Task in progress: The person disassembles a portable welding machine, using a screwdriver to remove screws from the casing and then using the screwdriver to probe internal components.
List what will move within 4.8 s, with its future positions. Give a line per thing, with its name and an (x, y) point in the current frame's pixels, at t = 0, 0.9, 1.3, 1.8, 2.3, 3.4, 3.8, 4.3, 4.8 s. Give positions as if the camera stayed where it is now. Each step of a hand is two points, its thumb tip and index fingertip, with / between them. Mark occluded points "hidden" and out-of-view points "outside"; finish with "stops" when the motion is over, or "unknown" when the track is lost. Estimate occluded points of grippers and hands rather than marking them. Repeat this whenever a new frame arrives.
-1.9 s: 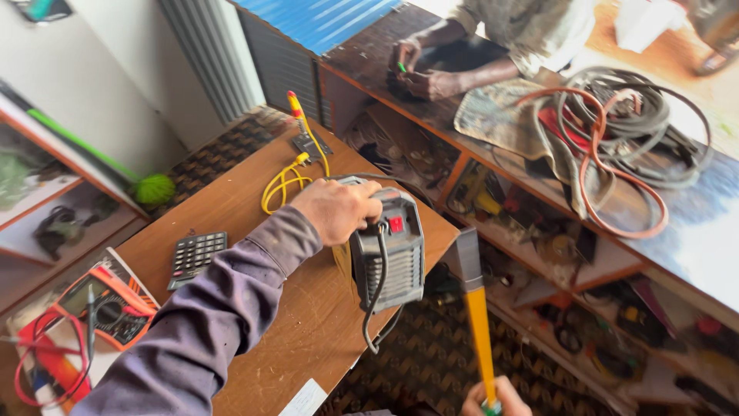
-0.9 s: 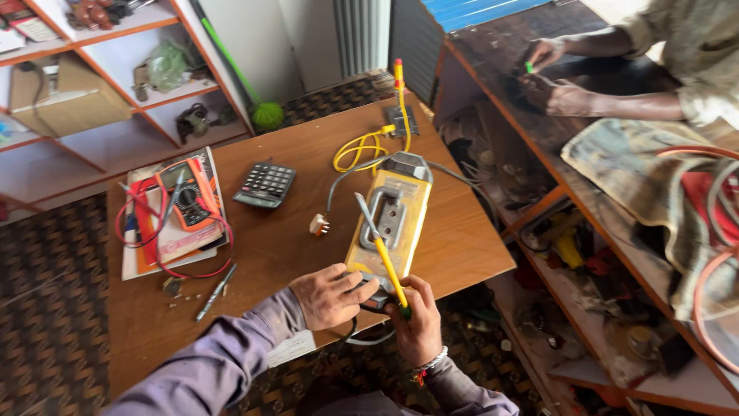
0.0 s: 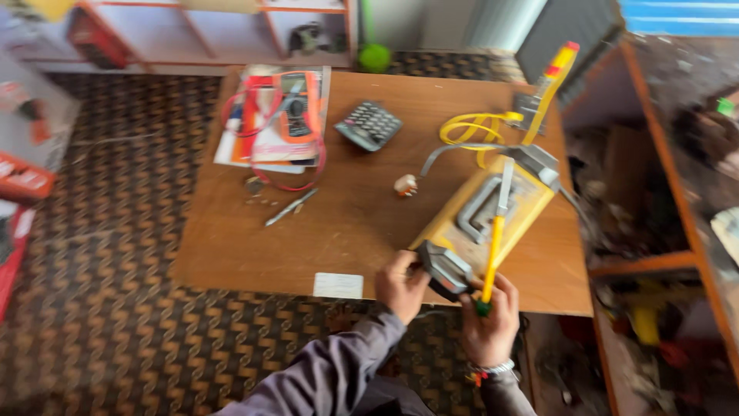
yellow portable welding machine: (485, 220) (464, 211) (443, 209) (462, 216) (498, 232) (441, 213) (443, 209) (435, 207) (435, 207)
long yellow screwdriver with green handle: (497, 240) (472, 242) (481, 230) (447, 233) (440, 229) (445, 189) (431, 200) (545, 135) (450, 157)
small grey plastic cover piece: (445, 266) (432, 273) (454, 277) (447, 271) (429, 269) (446, 284) (447, 283) (510, 231) (451, 243)
grey vented end panel with red switch: (441, 277) (426, 276) (432, 279) (432, 279) (438, 285) (422, 286) (425, 282) stops
left hand: (427, 269)/(422, 262) (414, 268)/(413, 264) (413, 274)/(409, 269) (409, 275)/(412, 263) (408, 276)/(411, 266) (415, 275)/(411, 267) (414, 279)/(414, 276) (335, 244)/(329, 247) (309, 232)/(303, 233)
right hand: (463, 296)/(478, 283) (456, 297)/(469, 286) (467, 296)/(475, 285) (467, 292)/(468, 280) (474, 291)/(477, 281) (447, 278)/(460, 260) (450, 269)/(462, 257) (503, 219)/(511, 210) (440, 230)/(438, 224)

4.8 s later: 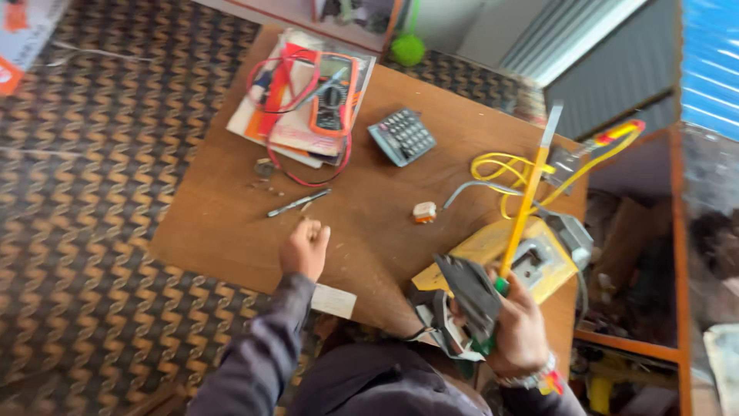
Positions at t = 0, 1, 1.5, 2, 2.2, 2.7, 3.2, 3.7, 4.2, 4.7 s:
yellow portable welding machine: (508, 272) (508, 272) (541, 287) (551, 307) (558, 315) (562, 330) (560, 334) (559, 339) (562, 329) (636, 365)
long yellow screwdriver with green handle: (522, 220) (599, 267) (519, 225) (504, 230) (499, 231) (483, 234) (478, 240) (474, 244) (553, 303) (660, 316)
small grey plastic cover piece: (471, 291) (319, 223) stops
grey vented end panel with red switch: (445, 327) (445, 327) (463, 340) (467, 345) (469, 349) (459, 350) (453, 350) (448, 351) (457, 345) (547, 377)
left hand: (329, 228)/(321, 225) (409, 301)/(385, 248) (479, 370)/(455, 296) (480, 365)/(461, 315) (485, 370)/(454, 325) (476, 368)/(449, 328) (469, 376)/(441, 324) (459, 377)/(443, 322) (463, 378)/(454, 310) (576, 359)/(546, 320)
right hand: (485, 289)/(484, 281) (511, 321)/(525, 318) (486, 307)/(514, 304) (489, 313)/(514, 308) (486, 316)/(511, 310) (483, 325)/(509, 314) (481, 328)/(506, 315) (478, 335)/(505, 319) (511, 366)/(527, 365) (589, 365)/(587, 367)

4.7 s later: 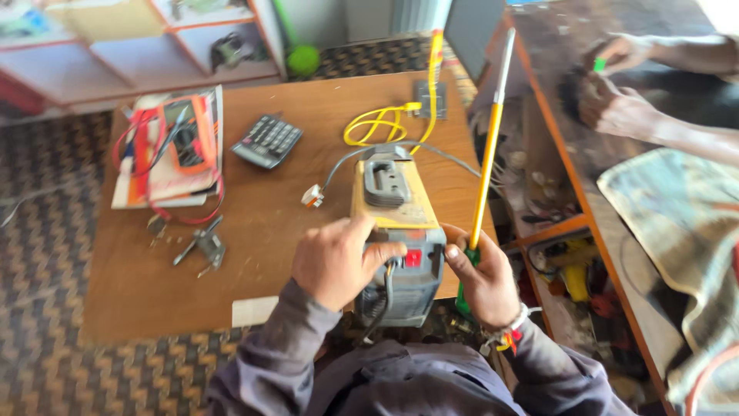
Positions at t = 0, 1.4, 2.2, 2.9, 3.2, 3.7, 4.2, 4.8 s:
yellow portable welding machine: (395, 225) (394, 209) (389, 218) stops
long yellow screwdriver with green handle: (487, 168) (633, 390) (554, 289) (490, 298) (514, 305) (509, 315) (530, 301) (519, 303)
grey vented end panel with red switch: (402, 277) (399, 231) (396, 240) stops
left hand: (403, 247)/(371, 227) (375, 165)/(385, 163) (371, 172)/(386, 168) (378, 188)/(392, 172) (378, 189)/(392, 174) (375, 194)/(391, 176) (368, 189)/(390, 175) (368, 186)/(389, 175)
right hand: (448, 246)/(453, 249) (582, 413)/(626, 401) outside outside outside outside outside outside/(588, 385)

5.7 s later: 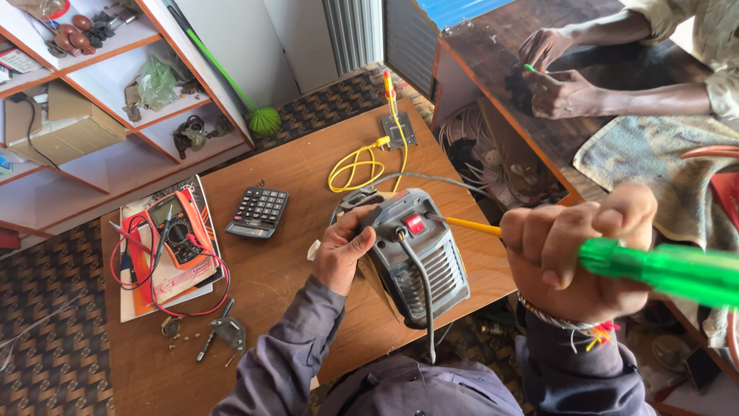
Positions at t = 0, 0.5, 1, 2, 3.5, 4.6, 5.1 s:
long yellow screwdriver with green handle: (554, 247) (566, 226) (567, 234) (556, 215) (554, 232) (558, 227) (562, 208)
left hand: (372, 230)/(386, 210) (373, 225)/(387, 207) (369, 226)/(383, 208) (371, 228)/(385, 209) (371, 227)/(383, 209) (396, 206)/(385, 207) (397, 208)/(392, 214)
right hand: (666, 285)/(593, 248) (686, 222)/(595, 207) (629, 224)/(552, 235) (564, 226)/(535, 208) (548, 248)/(516, 226) (533, 243)/(507, 219) (539, 231)/(505, 215)

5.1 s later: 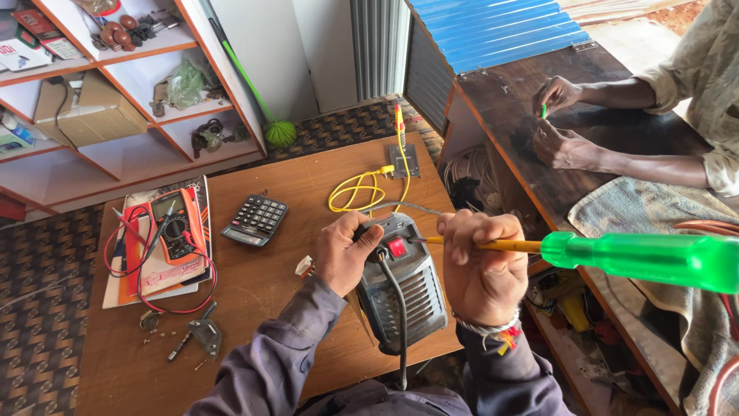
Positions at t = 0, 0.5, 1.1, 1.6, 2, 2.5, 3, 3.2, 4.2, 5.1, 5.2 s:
yellow portable welding machine: (390, 273) (389, 273) (386, 271) (388, 272) (392, 275) (391, 282) (376, 297) (363, 303) (359, 288) (370, 293) (368, 295)
long yellow screwdriver with green handle: (528, 246) (522, 274) (526, 272) (590, 309) (473, 260) (454, 289) (431, 296) (421, 299) (431, 370) (454, 386) (451, 404)
grey vented end panel with red switch: (403, 284) (401, 284) (398, 284) (399, 284) (406, 290) (418, 337) (414, 367) (401, 382) (403, 364) (421, 383) (420, 384)
left hand: (382, 227)/(377, 232) (383, 226)/(376, 234) (376, 221)/(369, 234) (376, 229)/(374, 235) (382, 243)/(378, 242) (408, 322)/(402, 319) (406, 373)/(401, 363) (402, 387)/(395, 377) (417, 374)/(402, 370) outside/(403, 406) outside/(405, 409)
right hand: (504, 265)/(476, 246) (505, 272)/(475, 251) (499, 267)/(472, 254) (658, 329)/(548, 271) (457, 263)/(449, 264) (441, 303)/(430, 306) (417, 300)/(408, 310) (402, 301)/(404, 318) (408, 399)/(412, 378) (418, 401)/(437, 415) (421, 402)/(439, 413)

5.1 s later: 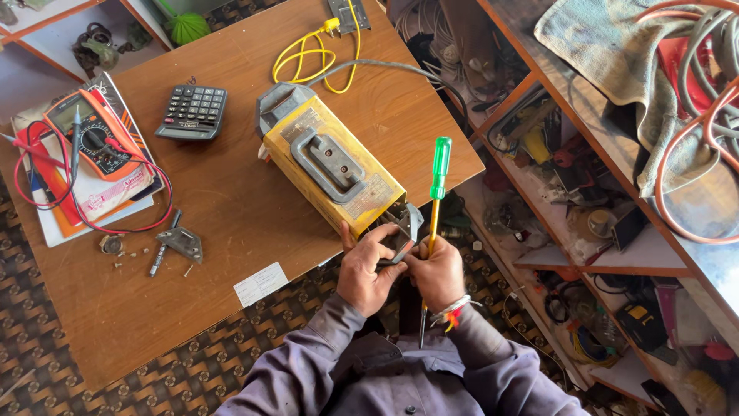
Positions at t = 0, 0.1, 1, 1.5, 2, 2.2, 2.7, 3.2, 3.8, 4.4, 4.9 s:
long yellow screwdriver with green handle: (433, 231) (433, 247) (438, 245) (424, 238) (439, 236) (437, 237) (428, 244) (452, 245) (427, 203) (431, 206) (429, 211)
grey vented end panel with red switch: (402, 235) (402, 235) (397, 234) (395, 238) (395, 233) (397, 228) (391, 242) (389, 247) (383, 250) stops
left hand: (404, 264)/(389, 254) (405, 265)/(392, 256) (379, 258)/(374, 235) (374, 266)/(379, 242) (385, 267)/(382, 238) (385, 257)/(379, 238) (360, 254)/(366, 252) (365, 253)/(370, 258) (351, 248)/(364, 253) (343, 235)/(358, 238) (326, 245)/(345, 242)
right hand: (403, 253)/(422, 259) (405, 254)/(424, 257) (406, 263)/(420, 268) (406, 258)/(420, 265) (410, 252)/(421, 258) (413, 241)/(414, 248) (401, 251)/(411, 259) (427, 247)/(427, 247) (405, 244)/(419, 230) (413, 233)/(428, 227) (406, 240)/(422, 231)

